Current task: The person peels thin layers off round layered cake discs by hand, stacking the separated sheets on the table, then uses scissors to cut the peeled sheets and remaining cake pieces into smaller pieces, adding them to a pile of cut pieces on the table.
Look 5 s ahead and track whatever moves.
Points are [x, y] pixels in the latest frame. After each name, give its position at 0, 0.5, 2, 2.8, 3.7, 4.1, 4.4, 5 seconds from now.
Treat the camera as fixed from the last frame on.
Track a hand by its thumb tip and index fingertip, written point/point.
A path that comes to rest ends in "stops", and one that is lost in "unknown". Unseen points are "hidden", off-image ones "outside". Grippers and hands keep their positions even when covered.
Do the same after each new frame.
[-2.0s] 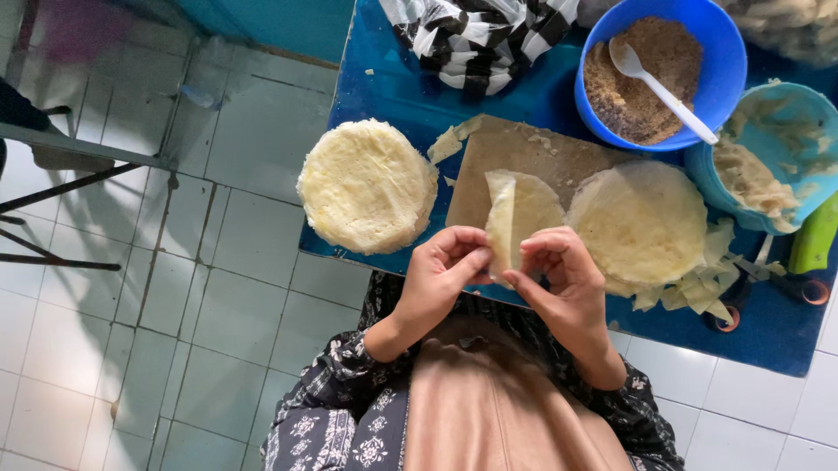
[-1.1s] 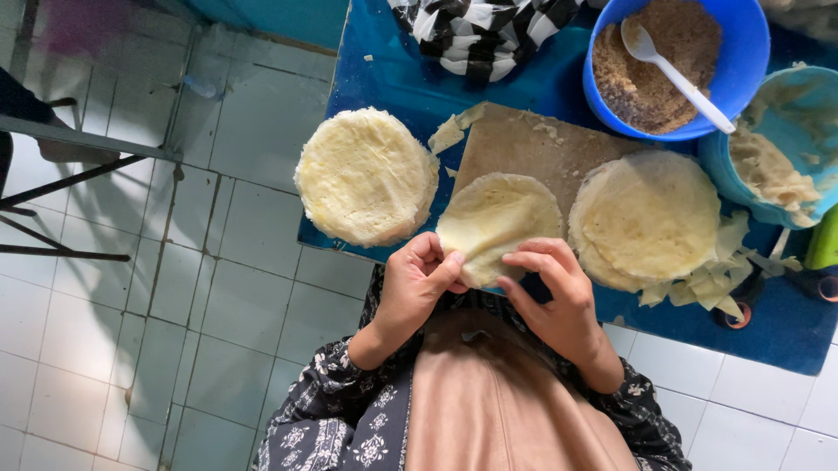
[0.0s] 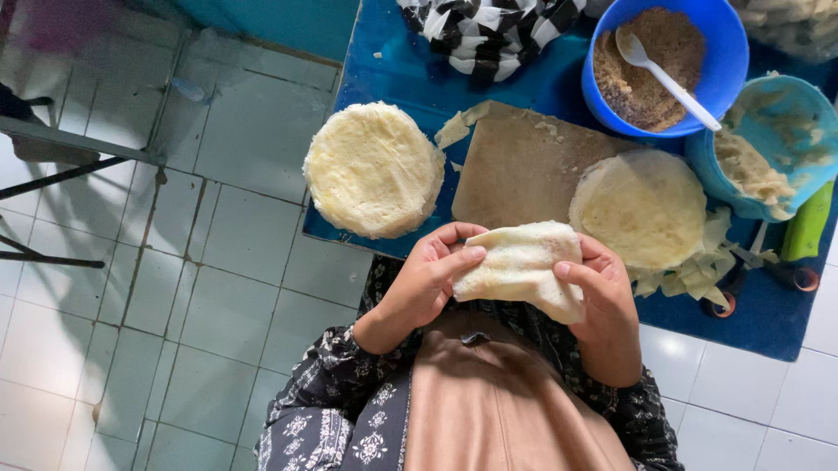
thin round pastry sheet: [521, 266] [532, 259] [547, 259] [514, 134] [371, 164] stops
thin round pastry sheet: hidden hidden hidden hidden [636, 213] [634, 200] [620, 220] [580, 203]
left hand: [479, 250]/[487, 233] [480, 264]/[485, 219] [492, 290]/[481, 219] [410, 234]/[416, 212] [324, 216]/[311, 196] [493, 232]/[496, 218] [571, 228]/[577, 192] [532, 222]/[537, 211]
right hand: [562, 267]/[545, 236] [577, 245]/[557, 228] [602, 243]/[597, 218] [535, 168]/[532, 143] [444, 235]/[435, 213] [601, 215]/[609, 214] [660, 217]/[657, 213] [555, 231]/[568, 217]

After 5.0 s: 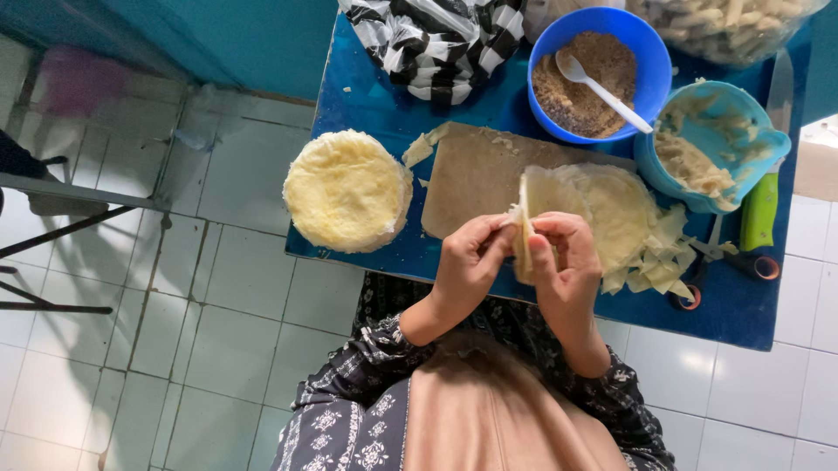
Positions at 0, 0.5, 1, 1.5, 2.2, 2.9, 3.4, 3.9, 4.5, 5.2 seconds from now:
thin round pastry sheet: [543, 209] [520, 221] [528, 243] [507, 249] [379, 209] [362, 202] [346, 189] stops
thin round pastry sheet: hidden hidden hidden hidden [574, 210] [574, 210] [574, 210] [560, 225] [521, 230] [517, 215]
left hand: [508, 234]/[513, 223] [513, 237]/[509, 200] [515, 234]/[520, 219] [496, 232]/[509, 220] [405, 201]/[408, 195] [344, 185]/[342, 187] [313, 172]/[299, 161] [496, 224]/[504, 213] [517, 238]/[510, 220] [497, 235]/[502, 227]
right hand: [529, 240]/[540, 226] [537, 241]/[538, 237] [554, 238]/[562, 223] [551, 248]/[542, 234] [626, 196]/[657, 178] [415, 174]/[420, 171] [437, 160]/[447, 156] [569, 221]/[571, 222] [540, 236]/[534, 231] [520, 236]/[516, 237]

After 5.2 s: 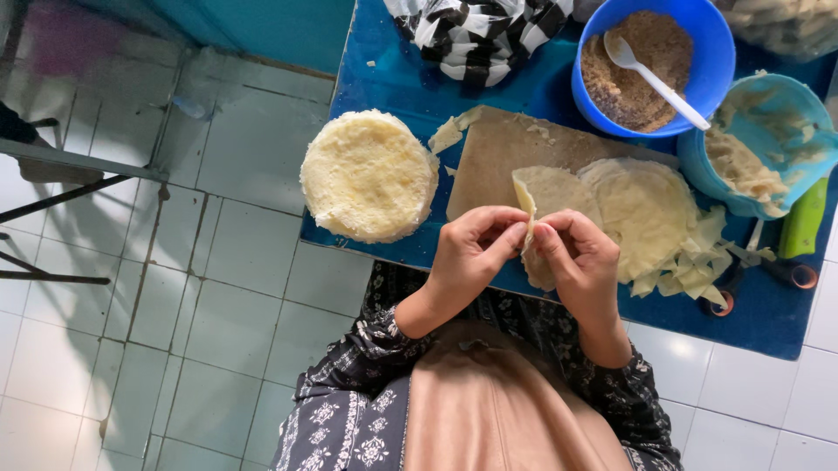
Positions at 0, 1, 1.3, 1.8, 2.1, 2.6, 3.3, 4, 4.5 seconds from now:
thin round pastry sheet: [547, 209] [546, 206] [545, 206] [545, 207] [547, 209] [550, 225] [534, 227] [506, 233] [421, 245]
thin round pastry sheet: hidden hidden hidden hidden hidden hidden [567, 230] [594, 235] [611, 221]
left hand: [520, 227]/[524, 219] [523, 232]/[517, 227] [523, 232]/[516, 226] [521, 233]/[519, 227] [521, 232]/[522, 232] [524, 236]/[524, 236] [502, 211]/[517, 205] [445, 202]/[466, 199] [444, 204]/[437, 195]
right hand: [542, 229]/[537, 230] [537, 240]/[536, 231] [536, 237]/[536, 231] [531, 236]/[534, 233] [542, 238]/[542, 238] [565, 227]/[559, 228] [597, 232]/[587, 231] [647, 220]/[639, 210] [631, 178]/[672, 148]

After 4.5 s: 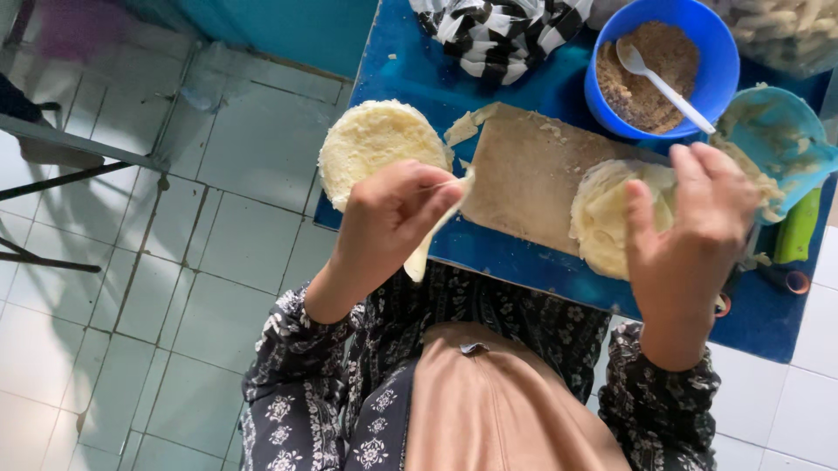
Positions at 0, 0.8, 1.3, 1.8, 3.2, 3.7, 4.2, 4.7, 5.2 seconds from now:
thin round pastry sheet: [436, 229] [382, 165] [383, 162] [383, 162] [383, 162] [383, 162] [383, 162] hidden hidden
thin round pastry sheet: [618, 216] [618, 216] [618, 216] [631, 212] [499, 232] [459, 250] [439, 253] [395, 169] [398, 161]
left hand: [456, 195]/[449, 187] [373, 185]/[371, 182] [362, 217]/[362, 209] [501, 254]/[497, 248] [467, 263]/[459, 204] [445, 263]/[449, 246] [407, 227]/[414, 213] [361, 142]/[360, 140] [359, 127]/[357, 121]
right hand: [636, 181]/[677, 153] [444, 187]/[431, 180] [459, 206]/[449, 192] [599, 223]/[609, 213] [533, 221]/[542, 171] [502, 262]/[492, 213] [481, 222]/[478, 215] [428, 129]/[433, 134] [431, 119]/[438, 119]

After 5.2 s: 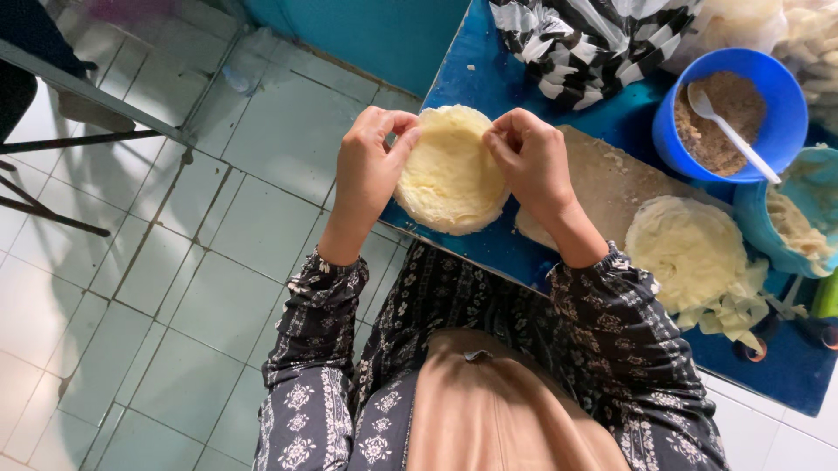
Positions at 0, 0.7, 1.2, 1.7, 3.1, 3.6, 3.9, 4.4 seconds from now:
stack of round pastry sheets: [686, 253] [686, 242] [627, 258] [620, 267] [606, 278] [619, 254] [707, 285] [709, 267]
thin round pastry sheet: hidden hidden hidden hidden hidden [564, 250] [567, 243] [593, 214]
left hand: [417, 130]/[415, 124] [550, 236]/[557, 222] [574, 262]/[600, 236] [603, 295]/[604, 269] [579, 262]/[581, 260] [553, 224]/[573, 219] [532, 212]/[545, 203] [592, 259]/[599, 229]
right hand: [486, 132]/[492, 133] [631, 251]/[635, 253] [607, 263]/[604, 253] [606, 278]/[609, 268] [608, 278]/[610, 273] [619, 280]/[634, 252] [722, 321]/[748, 298] [621, 278]/[635, 254]

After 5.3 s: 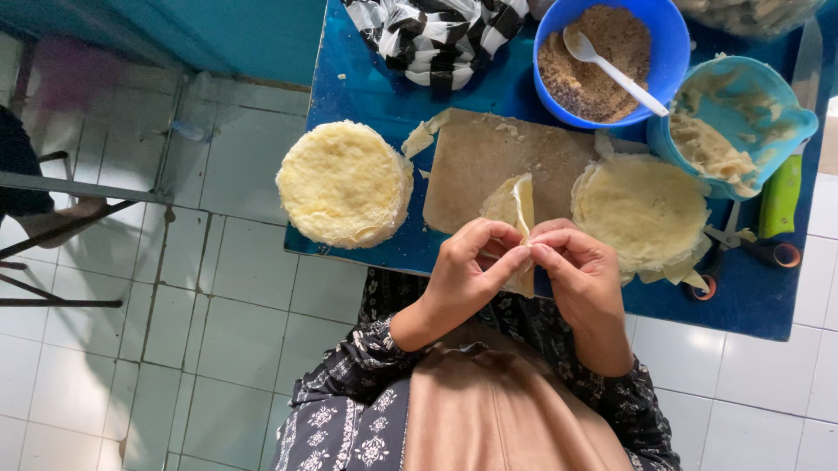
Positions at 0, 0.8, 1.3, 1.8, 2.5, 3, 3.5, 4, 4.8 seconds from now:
thin round pastry sheet: [515, 222] [506, 223] [491, 232] [416, 239] [306, 276] [293, 197] [277, 187] stops
thin round pastry sheet: hidden [524, 228] [521, 226] [593, 232] [623, 195] [623, 195] [623, 195] [581, 223] [371, 189]
left hand: [525, 254]/[516, 242] [493, 229]/[496, 219] [494, 221]/[498, 207] [387, 214]/[395, 208] [392, 242]/[383, 234] [331, 148]/[321, 149] [312, 156]/[300, 146] [515, 230]/[495, 165] [342, 167]/[323, 139]
right hand: [539, 252]/[534, 249] [556, 238]/[552, 235] [556, 236]/[547, 209] [669, 213]/[675, 181] [439, 250]/[418, 227] [395, 142]/[405, 135] [449, 170]/[460, 156] [605, 216]/[600, 207] [405, 138]/[406, 141]

